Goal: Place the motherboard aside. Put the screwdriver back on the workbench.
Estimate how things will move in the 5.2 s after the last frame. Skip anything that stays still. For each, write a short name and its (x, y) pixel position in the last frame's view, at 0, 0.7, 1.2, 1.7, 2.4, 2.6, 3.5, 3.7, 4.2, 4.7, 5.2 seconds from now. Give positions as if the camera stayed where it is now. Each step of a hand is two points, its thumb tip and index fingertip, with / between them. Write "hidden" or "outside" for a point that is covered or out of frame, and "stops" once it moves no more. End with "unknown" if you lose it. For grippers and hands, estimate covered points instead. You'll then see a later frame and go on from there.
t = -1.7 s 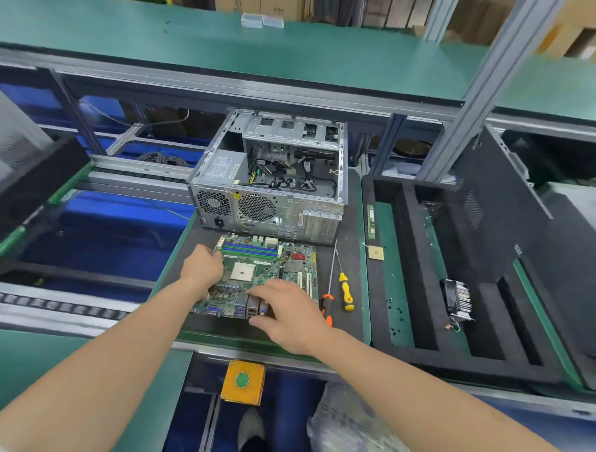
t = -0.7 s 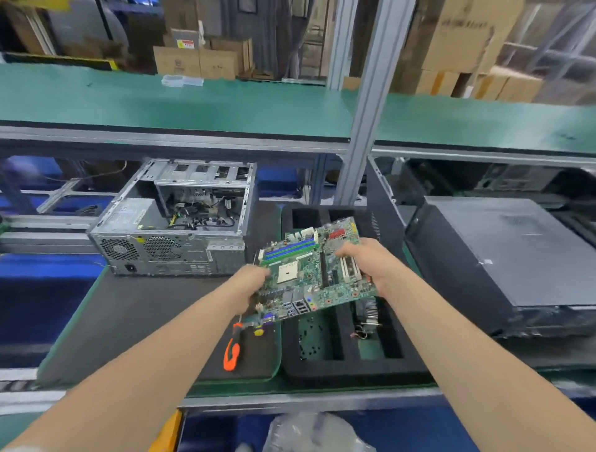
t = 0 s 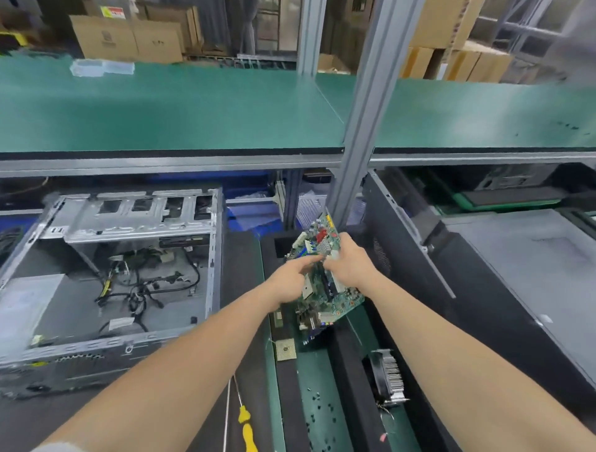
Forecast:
long orange-handled screwdriver: (227, 418) (227, 418) (227, 418) (227, 435) (259, 426) (249, 413) outside outside outside outside hidden
yellow-handled screwdriver: (245, 421) (245, 421) (245, 421) (249, 435) (265, 445) (254, 442) hidden hidden hidden hidden hidden
left hand: (293, 281)/(319, 257) (313, 296)/(329, 273) (240, 366)/(255, 369) outside (246, 451)/(251, 443) (233, 451)/(251, 437) unknown
right hand: (326, 260)/(337, 250) (334, 271)/(342, 262) (257, 353)/(264, 346) outside/(254, 440) (252, 439)/(258, 431) (246, 434)/(257, 420) unknown

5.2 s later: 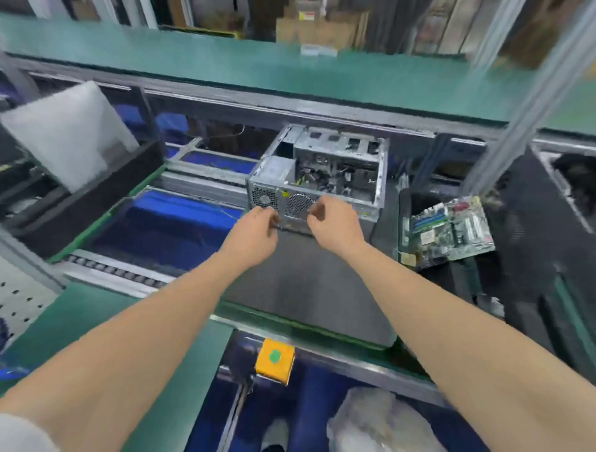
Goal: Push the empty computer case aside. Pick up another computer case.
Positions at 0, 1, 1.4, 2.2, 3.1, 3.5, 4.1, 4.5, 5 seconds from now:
open empty computer case: (321, 179) (313, 196) (309, 219) (226, 205) stops
left hand: (269, 233)/(275, 224) (312, 225)/(311, 217) (307, 250)/(308, 237) (276, 360)/(266, 353) (279, 334)/(279, 331) (305, 319)/(310, 320) (350, 319)/(359, 320) (373, 317)/(380, 316) (375, 289)/(373, 279)
right hand: (312, 217)/(312, 215) (323, 230)/(340, 233) (319, 257)/(338, 254) (276, 357)/(293, 361) (291, 347)/(294, 349) (326, 329)/(321, 325) (369, 333)/(363, 328) (389, 329)/(381, 322) (398, 313)/(391, 308)

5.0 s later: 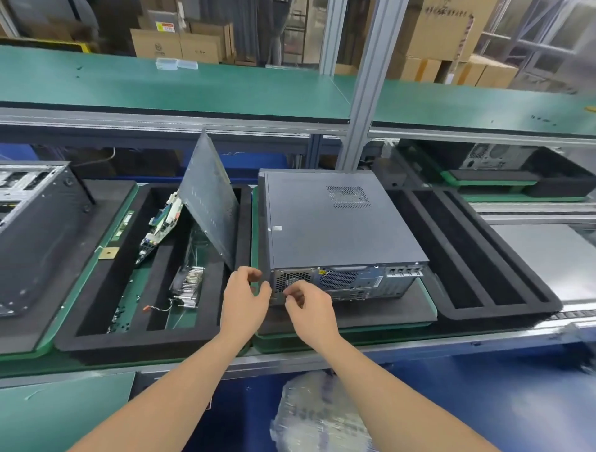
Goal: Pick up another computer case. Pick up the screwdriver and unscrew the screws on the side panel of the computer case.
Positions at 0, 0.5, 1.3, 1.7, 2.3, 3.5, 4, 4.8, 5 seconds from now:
long orange-handled screwdriver: hidden hidden outside outside (76, 428) (442, 257) (416, 280) (428, 275) (429, 288)
yellow-handled screwdriver: hidden hidden outside outside (88, 419) (437, 249) (419, 274) (430, 263) (439, 247)
left hand: (266, 283)/(261, 275) (228, 307)/(232, 308) outside outside (78, 444)/(72, 439) (444, 265)/(440, 251) (428, 309)/(414, 274) (436, 281)/(436, 263) (443, 259)/(447, 249)
right hand: (290, 298)/(283, 295) (236, 314)/(231, 312) outside outside (84, 413)/(89, 420) (430, 256)/(424, 257) (415, 280)/(411, 276) (428, 271)/(420, 267) (434, 261)/(427, 258)

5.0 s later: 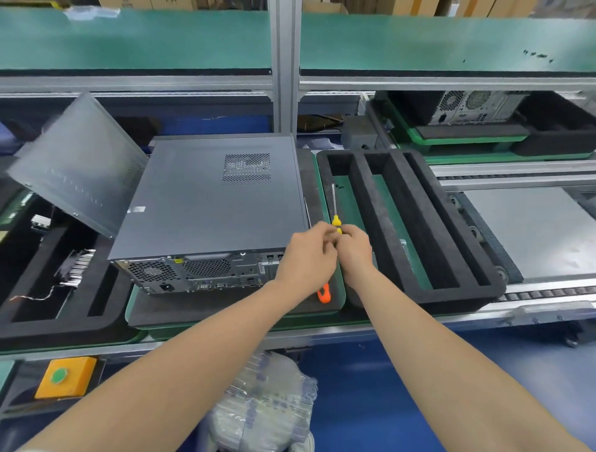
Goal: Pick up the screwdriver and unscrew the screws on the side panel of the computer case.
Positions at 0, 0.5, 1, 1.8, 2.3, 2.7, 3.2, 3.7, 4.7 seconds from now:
yellow-handled screwdriver: (337, 226) (315, 230) (315, 302) (309, 302) (309, 289) (302, 299) (308, 289) (298, 302) (302, 303)
left hand: (323, 242)/(335, 229) (286, 247)/(294, 252) (294, 265)/(304, 268) (296, 260)/(306, 255) (306, 259)/(312, 258) (299, 259)/(310, 256) (303, 255)/(314, 254) (296, 258)/(312, 255) (297, 261)/(309, 256)
right hand: (336, 241)/(328, 238) (317, 214)/(305, 220) (316, 285)/(306, 296) (312, 287)/(302, 294) (305, 285)/(309, 263) (307, 283)/(298, 300) (305, 287)/(315, 288) (301, 283)/(286, 302) (302, 282)/(293, 299)

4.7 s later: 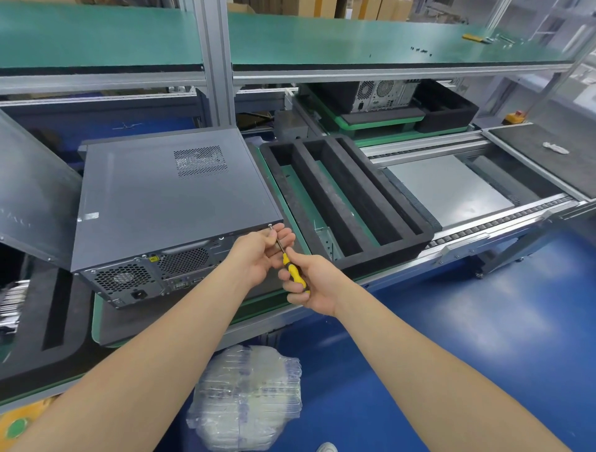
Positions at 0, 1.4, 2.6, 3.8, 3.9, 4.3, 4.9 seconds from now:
yellow-handled screwdriver: (291, 267) (289, 260) (289, 268) (191, 310) (177, 317) (164, 313) (154, 317)
small silver screw: (270, 226) (270, 226) (271, 227) (159, 292) (148, 300) hidden hidden
small silver screw: hidden hidden hidden (147, 257) (147, 257) (134, 259) (131, 259)
left hand: (272, 238)/(283, 231) (271, 238)/(283, 231) (272, 228)/(278, 231) (163, 266)/(176, 260) (151, 271)/(164, 263) (149, 266)/(161, 258) (143, 264)/(159, 261)
right hand: (285, 251)/(280, 267) (277, 261)/(288, 267) (269, 261)/(277, 267) (182, 296)/(173, 319) (167, 302)/(157, 322) (155, 293)/(143, 308) (136, 298)/(133, 309)

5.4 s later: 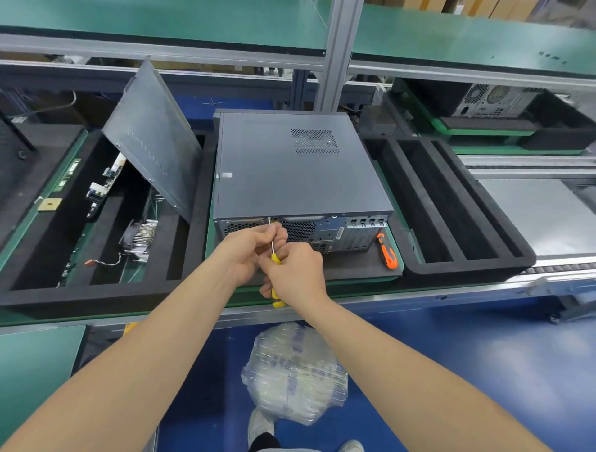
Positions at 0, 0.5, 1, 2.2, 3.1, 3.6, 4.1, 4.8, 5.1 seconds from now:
yellow-handled screwdriver: (276, 264) (274, 276) (281, 261) (280, 269) (282, 271) (274, 271) (283, 270) stops
right hand: (263, 258)/(270, 270) (267, 254)/(257, 274) (258, 253)/(277, 268) (269, 250)/(251, 270) (252, 251)/(263, 267) (260, 264)/(253, 268) (247, 261)/(256, 266) (262, 262)/(258, 270) (260, 264)/(263, 268)

